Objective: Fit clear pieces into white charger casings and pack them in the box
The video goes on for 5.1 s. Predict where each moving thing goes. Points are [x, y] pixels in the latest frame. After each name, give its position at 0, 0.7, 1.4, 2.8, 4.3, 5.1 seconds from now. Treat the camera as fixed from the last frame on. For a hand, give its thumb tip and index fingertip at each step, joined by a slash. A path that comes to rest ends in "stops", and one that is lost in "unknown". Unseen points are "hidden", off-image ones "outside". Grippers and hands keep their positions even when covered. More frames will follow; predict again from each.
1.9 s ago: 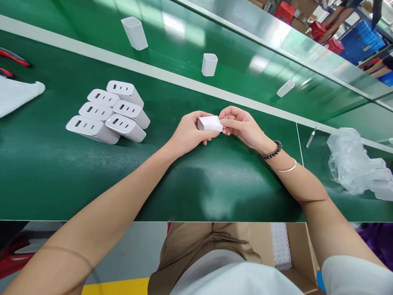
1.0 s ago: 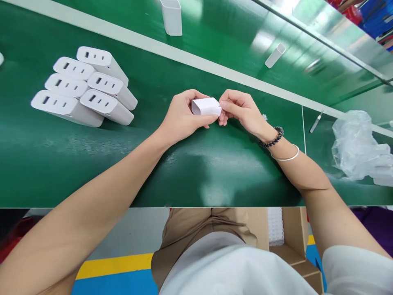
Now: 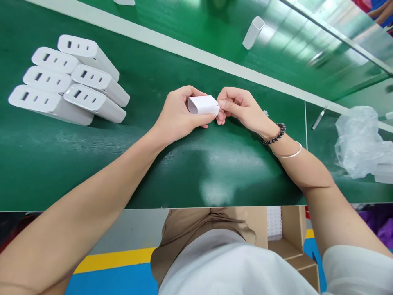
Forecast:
white charger casing: [203, 105] [219, 81] hidden hidden hidden hidden
white charger casing: [49, 81] [49, 81] hidden hidden [185, 91] [192, 95]
left hand: [216, 119]/[209, 104] [217, 119]/[209, 103] [218, 107]/[214, 86] [194, 90]/[192, 83] [198, 75]/[204, 88] [209, 90]/[212, 87]
right hand: [216, 100]/[220, 109] [216, 101]/[219, 110] [215, 99]/[206, 91] [109, 90]/[79, 43] [186, 93]/[186, 68] [259, 124]/[258, 127]

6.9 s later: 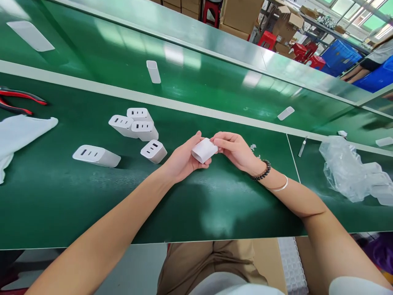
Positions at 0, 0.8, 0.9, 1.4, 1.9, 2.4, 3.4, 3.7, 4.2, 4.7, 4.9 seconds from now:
left hand: [205, 134]/[212, 144] [211, 142]/[212, 152] [211, 142]/[212, 153] [211, 143]/[212, 152] [208, 140]/[212, 146] [210, 142]/[211, 149] [210, 144]/[210, 149] [210, 145]/[207, 152] [211, 145]/[207, 152] [213, 147]/[208, 155] [214, 147]/[208, 155]
right hand: [214, 140]/[213, 142] [216, 150]/[213, 153] [216, 151]/[214, 153] [216, 151]/[214, 153] [216, 143]/[211, 141] [212, 147]/[214, 145] [212, 148]/[216, 147] [211, 149]/[219, 153] [214, 148]/[220, 152] [214, 152]/[221, 156] [214, 152]/[219, 156]

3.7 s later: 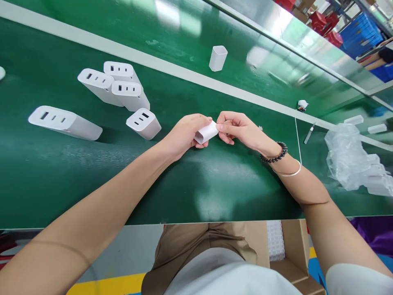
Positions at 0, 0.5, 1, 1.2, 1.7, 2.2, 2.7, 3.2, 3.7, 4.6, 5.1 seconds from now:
white charger casing: [206, 132] [207, 133] [207, 135] [207, 135] [207, 137] [207, 137] [206, 137] [206, 138] [207, 138] [217, 117] [237, 56]
left hand: [214, 122]/[209, 130] [215, 122]/[210, 130] [217, 124]/[210, 134] [218, 124]/[211, 133] [218, 125]/[211, 134] [218, 126]/[210, 134] [217, 127]/[210, 135] [217, 127]/[210, 135] [214, 128]/[209, 134] [213, 108]/[209, 121] [213, 134]/[213, 129]
right hand: [216, 126]/[223, 132] [218, 125]/[225, 132] [218, 130]/[225, 136] [218, 130]/[223, 136] [218, 131]/[223, 138] [219, 132]/[223, 139] [219, 132]/[223, 139] [219, 133]/[222, 140] [218, 133]/[222, 140] [216, 128]/[213, 107] [224, 76]/[230, 49]

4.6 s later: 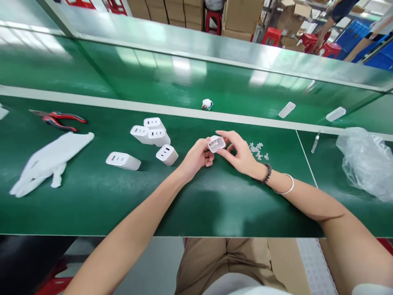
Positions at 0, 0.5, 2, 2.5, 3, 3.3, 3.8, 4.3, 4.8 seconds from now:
white charger casing: [216, 144] [225, 101] [109, 89] stops
white charger casing: [167, 155] [167, 155] [203, 146] [220, 133] [207, 130] [207, 132] [203, 125] [206, 131] [218, 145]
small clear plastic piece: hidden hidden hidden hidden hidden hidden [217, 151] [217, 145] [218, 137]
left hand: [214, 138]/[213, 147] [217, 156]/[217, 152] [203, 156]/[192, 143] [220, 139]/[219, 127] [206, 125]/[210, 130] [209, 130]/[206, 128] [203, 123]/[205, 124] [213, 135]/[209, 134] [225, 143]/[213, 151]
right hand: [218, 152]/[215, 136] [223, 110]/[225, 91] [265, 152]/[266, 153] unknown

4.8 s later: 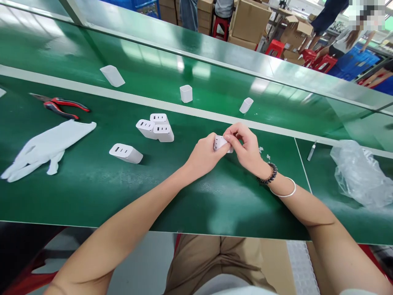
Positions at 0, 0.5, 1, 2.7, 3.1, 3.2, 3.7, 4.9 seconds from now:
white charger casing: [222, 144] [221, 143] [220, 143] [225, 155] stops
left hand: [229, 143]/[217, 150] [231, 145]/[217, 151] [231, 144]/[217, 151] [238, 165]/[222, 157] [237, 159]/[221, 158] [238, 160]/[221, 158] [231, 155]/[220, 156] [231, 156]/[218, 155]

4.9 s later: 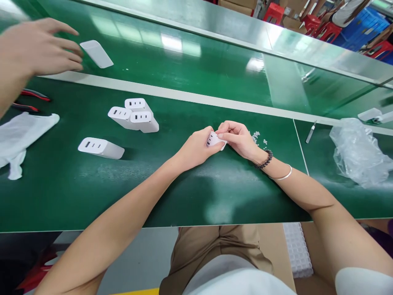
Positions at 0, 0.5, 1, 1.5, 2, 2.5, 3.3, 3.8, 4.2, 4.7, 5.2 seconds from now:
white charger casing: [215, 140] [212, 140] [214, 141] [206, 128] [225, 119] [225, 122] [214, 147] [223, 149] [247, 75] [205, 68] [205, 68]
white charger casing: [144, 121] [144, 121] [144, 121] [144, 121] [144, 121] [144, 121] [144, 121] [144, 121] [144, 121] [143, 122] [182, 116]
left hand: [223, 143]/[210, 144] [224, 144]/[210, 144] [223, 145]/[209, 144] [210, 132]/[203, 132] [221, 126]/[222, 125] [218, 127]/[221, 128] [200, 127]/[206, 146] unknown
right hand: [218, 136]/[222, 137] [217, 136]/[221, 137] [218, 136]/[220, 137] [217, 134]/[214, 129] [216, 138]/[220, 117] [217, 140]/[220, 119] [208, 160]/[202, 137] [211, 159]/[211, 131] [232, 91]/[236, 77] [230, 100]/[236, 77] [271, 130]/[269, 126]

